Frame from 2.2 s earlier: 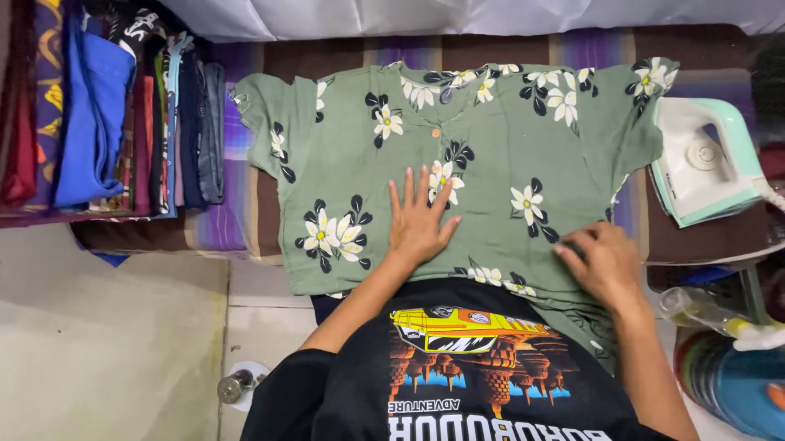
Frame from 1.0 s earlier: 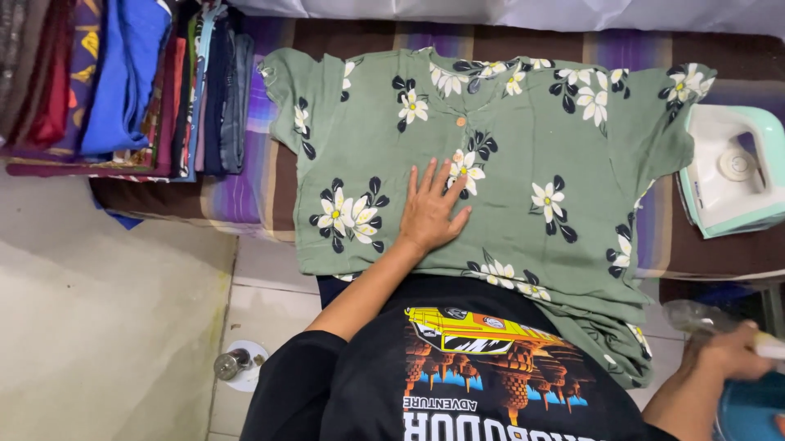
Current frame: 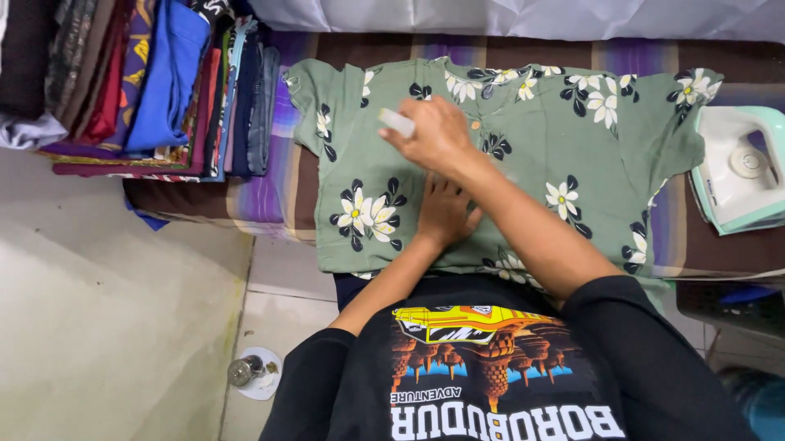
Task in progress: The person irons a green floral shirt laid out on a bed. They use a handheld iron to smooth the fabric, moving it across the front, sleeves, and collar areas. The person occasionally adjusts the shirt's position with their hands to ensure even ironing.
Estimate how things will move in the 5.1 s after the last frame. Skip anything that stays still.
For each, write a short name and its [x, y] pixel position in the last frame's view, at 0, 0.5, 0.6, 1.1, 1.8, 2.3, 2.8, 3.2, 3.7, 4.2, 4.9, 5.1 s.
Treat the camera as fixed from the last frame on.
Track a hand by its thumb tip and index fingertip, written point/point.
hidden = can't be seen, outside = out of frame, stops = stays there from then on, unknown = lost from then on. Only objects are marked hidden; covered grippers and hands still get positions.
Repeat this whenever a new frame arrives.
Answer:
clear spray bottle: [405, 125] [716, 139] [604, 129] [526, 178] [482, 249] [701, 324] [744, 363] [751, 335] [761, 325] stops
left hand: [480, 209]/[473, 186] [484, 207]/[482, 178] [483, 206]/[481, 177] [479, 206]/[477, 177] [384, 177]/[369, 151] [385, 177]/[367, 149] [384, 176]/[365, 148] [383, 176]/[365, 151] [381, 177]/[364, 151] [448, 146]/[446, 131] [530, 72]/[525, 73] [523, 72]/[521, 69]
right hand: [389, 135]/[406, 128] [682, 128]/[712, 137] [576, 130]/[594, 133] [505, 183]/[521, 169] [460, 253]/[473, 239] [715, 268]/[725, 268] outside [753, 326]/outside [689, 249]/[707, 230] [530, 133]/[539, 106] [529, 116]/[548, 88] [531, 117]/[552, 87]

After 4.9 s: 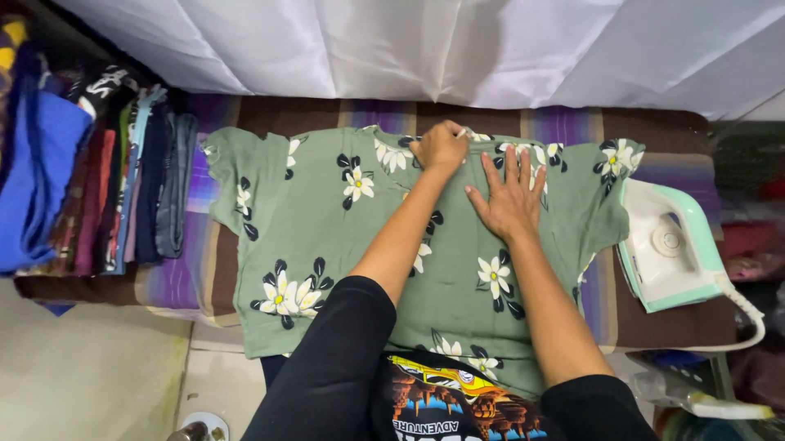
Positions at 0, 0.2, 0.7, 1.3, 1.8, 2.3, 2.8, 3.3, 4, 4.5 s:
mint and white iron: [671, 245] [671, 245] [671, 245] [671, 245] [671, 245] [671, 245] [676, 242] [598, 237] [477, 230] [508, 244]
left hand: [467, 135]/[464, 135] [461, 135]/[459, 132] [460, 134]/[456, 136] [464, 135]/[452, 137] [420, 227]/[401, 194] [426, 247]/[410, 208] [419, 285]/[413, 248] [416, 287]/[417, 255] [405, 281]/[398, 268] [414, 225]/[410, 208]
right hand: [465, 188]/[483, 156] [467, 187]/[488, 155] [535, 147]/[546, 150] [460, 177]/[467, 144] [439, 186]/[461, 142] [458, 242]/[466, 210] [682, 228]/[718, 231] unknown

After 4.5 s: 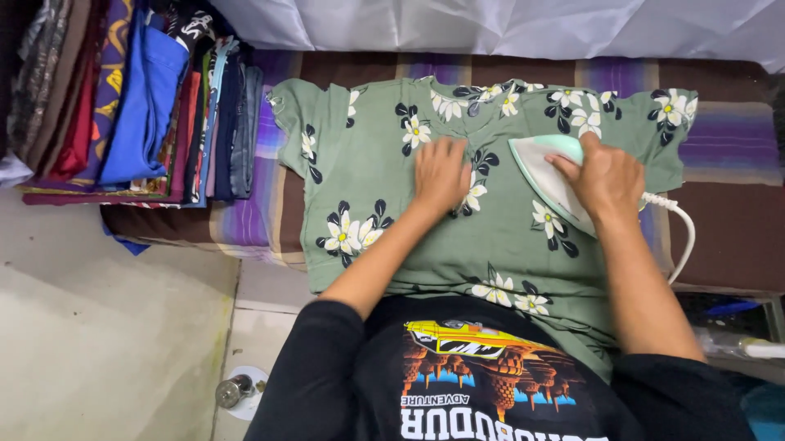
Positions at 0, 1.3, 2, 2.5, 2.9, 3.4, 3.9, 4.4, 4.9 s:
mint and white iron: [564, 178] [561, 174] [561, 178] [501, 183] [509, 200] [480, 192] [473, 185] [449, 156] [444, 116]
left hand: [467, 168]/[463, 151] [467, 148]/[465, 139] [455, 151]/[451, 138] [449, 140]/[449, 131] [447, 131]/[443, 119] [439, 124]/[427, 91] [430, 101]/[416, 71] [402, 88]/[397, 87] [359, 99]/[347, 94]
right hand: [550, 161]/[586, 157] [550, 159]/[584, 156] [553, 162]/[580, 157] [501, 166]/[515, 155] [510, 184]/[522, 159] [480, 176]/[486, 147] [472, 169]/[480, 140] [439, 141]/[439, 113] [441, 99]/[442, 72]

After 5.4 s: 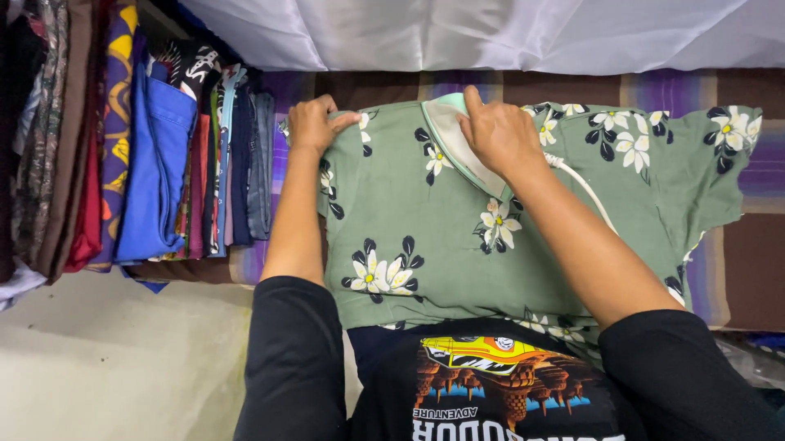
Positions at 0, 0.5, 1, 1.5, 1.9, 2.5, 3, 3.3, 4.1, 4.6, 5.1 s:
mint and white iron: [466, 142] [466, 141] [470, 141] [416, 191] [420, 124] [423, 141] [412, 139] [405, 135] [410, 132] [403, 227] [409, 252]
left hand: [355, 116]/[330, 118] [347, 133]/[341, 127] [333, 169]/[323, 144] stops
right hand: [459, 120]/[472, 101] [458, 117]/[474, 103] [455, 117]/[478, 109] [393, 184]/[401, 161] [403, 115]/[426, 91] [401, 149]/[431, 122] [385, 134]/[412, 111] [380, 127]/[408, 110] [385, 121]/[417, 103] [379, 222]/[402, 206] [388, 256]/[407, 238]

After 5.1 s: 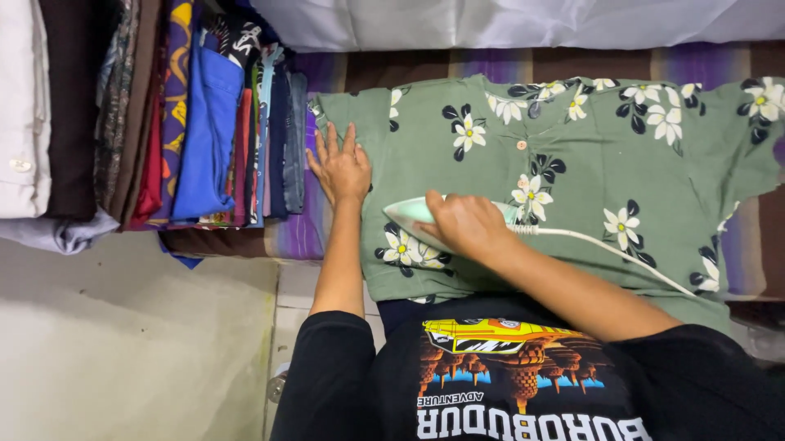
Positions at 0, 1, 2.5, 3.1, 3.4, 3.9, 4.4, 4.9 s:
mint and white iron: [442, 223] [602, 150] [598, 209] [657, 112] [657, 99] [654, 93] [651, 99] [625, 98]
left hand: [357, 148]/[352, 127] [536, 241]/[536, 199] [564, 82]/[557, 81] [568, 81]/[555, 84] [569, 83]/[553, 84] [567, 77]/[558, 78] [568, 76]/[559, 74] [563, 67]/[554, 70]
right hand: [421, 227]/[439, 210] [584, 132]/[618, 127] [579, 210]/[601, 197] [643, 105]/[679, 90] [641, 98]/[681, 81] [638, 92]/[680, 74] [633, 98]/[670, 78] [606, 100]/[644, 76]

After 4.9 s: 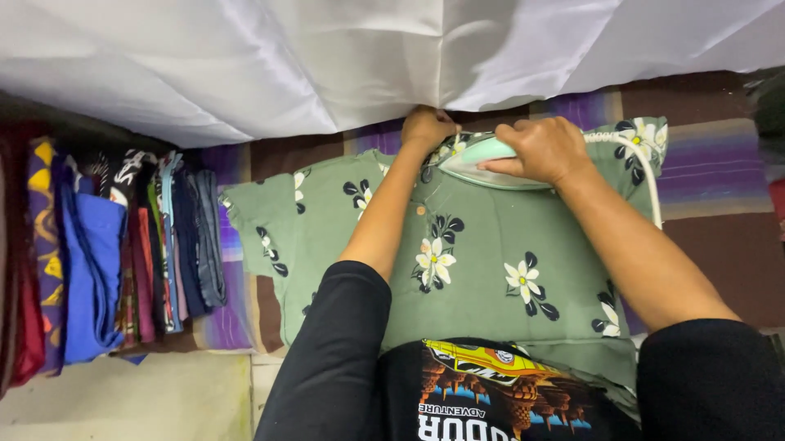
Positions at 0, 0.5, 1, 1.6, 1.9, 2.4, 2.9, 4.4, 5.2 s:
mint and white iron: [500, 162] [495, 143] [493, 149] [463, 160] [436, 190] [425, 174] [472, 173] [459, 256] [394, 183]
left hand: [456, 123]/[451, 125] [383, 158]/[371, 154] [367, 153]/[355, 159] [369, 156]/[355, 160] [368, 156]/[356, 158] [412, 200]/[384, 169] [444, 253]/[423, 215] [435, 251]/[417, 216] [435, 258]/[431, 234]
right hand: [483, 165]/[514, 139] [475, 134]/[506, 118] [470, 126]/[507, 117] [443, 132]/[474, 133] [421, 163]/[446, 161] [407, 147]/[431, 143] [448, 152]/[481, 145] [443, 235]/[473, 218] [377, 206]/[385, 170]

